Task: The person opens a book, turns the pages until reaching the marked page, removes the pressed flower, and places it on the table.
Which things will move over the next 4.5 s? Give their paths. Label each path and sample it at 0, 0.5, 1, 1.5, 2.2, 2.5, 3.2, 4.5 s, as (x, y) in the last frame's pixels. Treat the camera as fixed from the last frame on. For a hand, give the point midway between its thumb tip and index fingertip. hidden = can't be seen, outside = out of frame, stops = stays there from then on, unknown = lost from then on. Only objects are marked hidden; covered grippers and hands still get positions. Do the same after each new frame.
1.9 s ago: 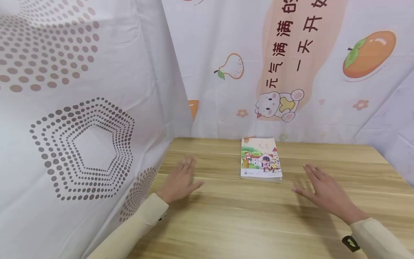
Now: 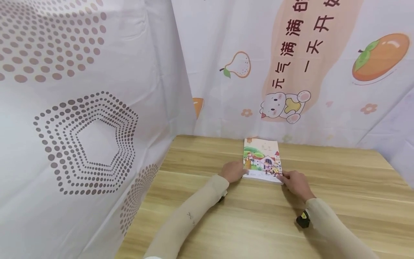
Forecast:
illustrated paperback book: (263, 160) (254, 164) (246, 170) (240, 177) (237, 182) (237, 182) (238, 182) (222, 182)
left hand: (244, 175) (234, 182) (225, 187) (219, 196) (216, 199) (224, 199) (227, 207) (217, 205)
right hand: (279, 176) (270, 185) (263, 190) (260, 203) (256, 207) (251, 207) (254, 202) (255, 207)

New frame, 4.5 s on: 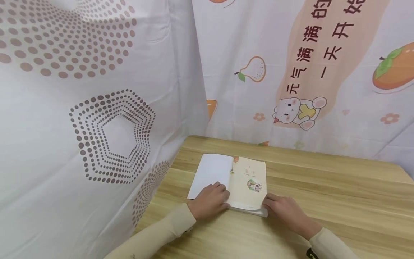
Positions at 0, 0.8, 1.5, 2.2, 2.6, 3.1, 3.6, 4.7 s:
left hand: (226, 205) (236, 209) (232, 186) (227, 196) (233, 207) (233, 206) (233, 191) (238, 205)

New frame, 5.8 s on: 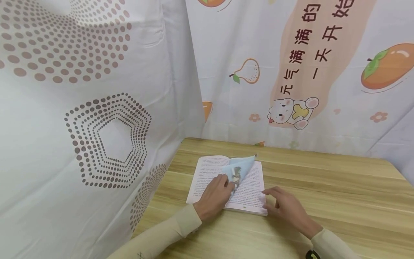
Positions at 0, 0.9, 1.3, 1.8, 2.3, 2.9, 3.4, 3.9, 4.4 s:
left hand: (229, 190) (232, 208) (231, 209) (233, 209) (231, 197) (224, 195) (228, 204) (231, 210) (231, 210)
right hand: (263, 202) (265, 210) (265, 212) (262, 206) (265, 201) (264, 215) (264, 210) (264, 209) (263, 205)

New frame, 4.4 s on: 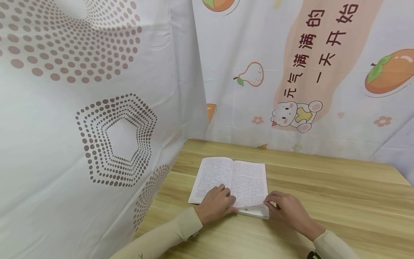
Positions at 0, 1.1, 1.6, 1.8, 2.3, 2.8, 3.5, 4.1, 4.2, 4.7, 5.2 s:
left hand: (234, 211) (230, 205) (232, 212) (233, 211) (231, 200) (228, 200) (233, 211) (233, 211) (233, 210) (233, 201) (232, 203)
right hand: (265, 207) (267, 216) (267, 209) (267, 207) (269, 205) (268, 218) (268, 214) (267, 207) (267, 206) (267, 215) (267, 216)

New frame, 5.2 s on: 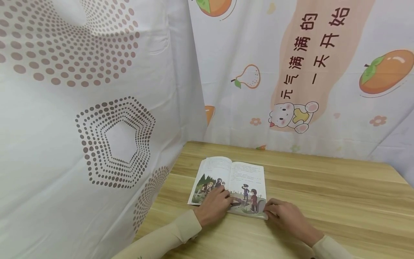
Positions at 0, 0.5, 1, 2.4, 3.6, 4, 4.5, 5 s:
right hand: (265, 216) (264, 213) (264, 209) (265, 215) (267, 205) (265, 214) stops

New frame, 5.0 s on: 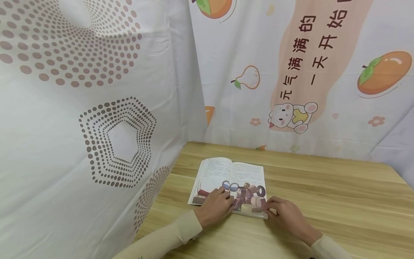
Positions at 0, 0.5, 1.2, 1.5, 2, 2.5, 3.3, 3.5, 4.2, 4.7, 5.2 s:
right hand: (265, 214) (263, 208) (267, 208) (265, 218) (266, 216) (265, 213) (265, 206) (266, 203) (265, 216) (265, 215) (265, 210)

